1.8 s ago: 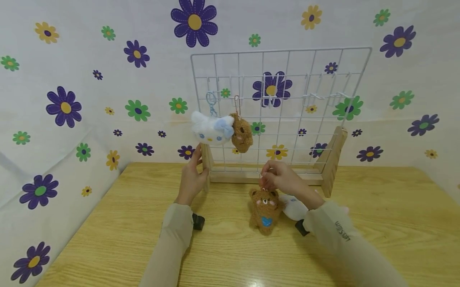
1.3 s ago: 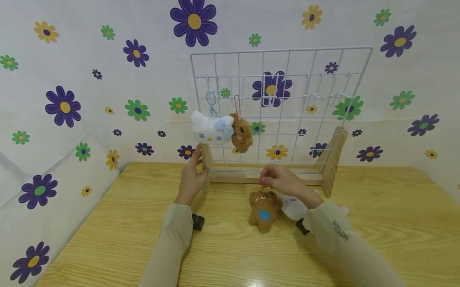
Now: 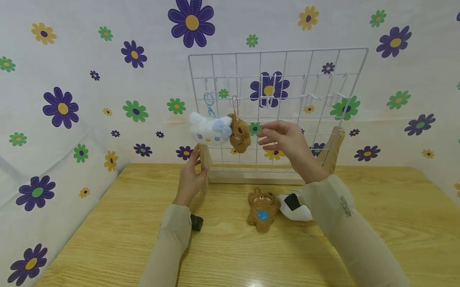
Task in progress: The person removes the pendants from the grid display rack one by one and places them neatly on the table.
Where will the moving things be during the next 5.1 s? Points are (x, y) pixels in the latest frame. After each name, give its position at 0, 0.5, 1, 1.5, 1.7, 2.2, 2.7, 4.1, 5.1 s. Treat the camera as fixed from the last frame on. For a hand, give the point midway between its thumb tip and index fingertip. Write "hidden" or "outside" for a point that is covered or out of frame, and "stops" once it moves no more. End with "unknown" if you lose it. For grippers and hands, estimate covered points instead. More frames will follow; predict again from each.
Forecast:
brown bear plush pendant: (240, 134) (240, 134) (240, 134) (240, 134) (240, 134) (239, 135) (239, 136) (239, 138) (245, 160)
right hand: (263, 130) (259, 122) (253, 116) (248, 111) (246, 111) (237, 112) (235, 113) (240, 107) (239, 124)

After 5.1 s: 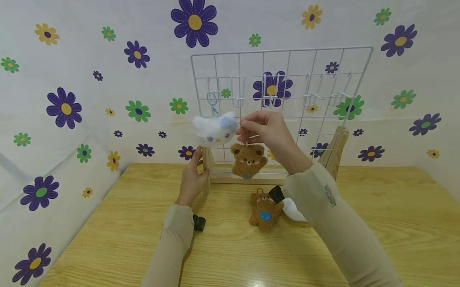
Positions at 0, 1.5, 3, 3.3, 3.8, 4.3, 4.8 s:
brown bear plush pendant: (248, 160) (252, 182) (250, 202) (248, 205) (247, 207) (242, 206) (241, 210)
right hand: (242, 124) (250, 145) (245, 164) (244, 168) (240, 169) (234, 170) (234, 176)

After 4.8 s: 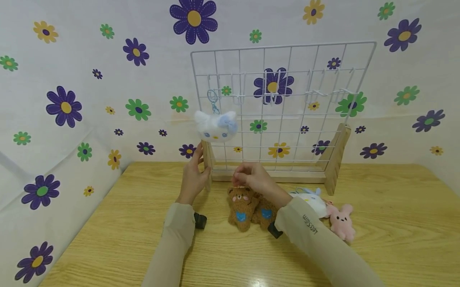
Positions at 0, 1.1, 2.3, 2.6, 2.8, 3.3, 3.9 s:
right hand: (235, 175) (249, 146) (243, 117) (239, 115) (236, 112) (229, 110) (223, 106)

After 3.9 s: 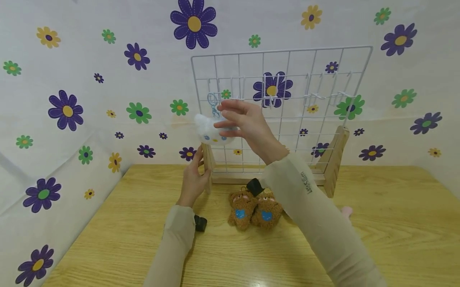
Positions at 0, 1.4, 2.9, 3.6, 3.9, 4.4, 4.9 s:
white Hello Kitty plush pendant: (214, 130) (211, 135) (214, 159) (224, 169) (224, 172) (225, 178) (223, 185)
right hand: (223, 109) (214, 104) (218, 130) (224, 137) (226, 140) (228, 146) (229, 153)

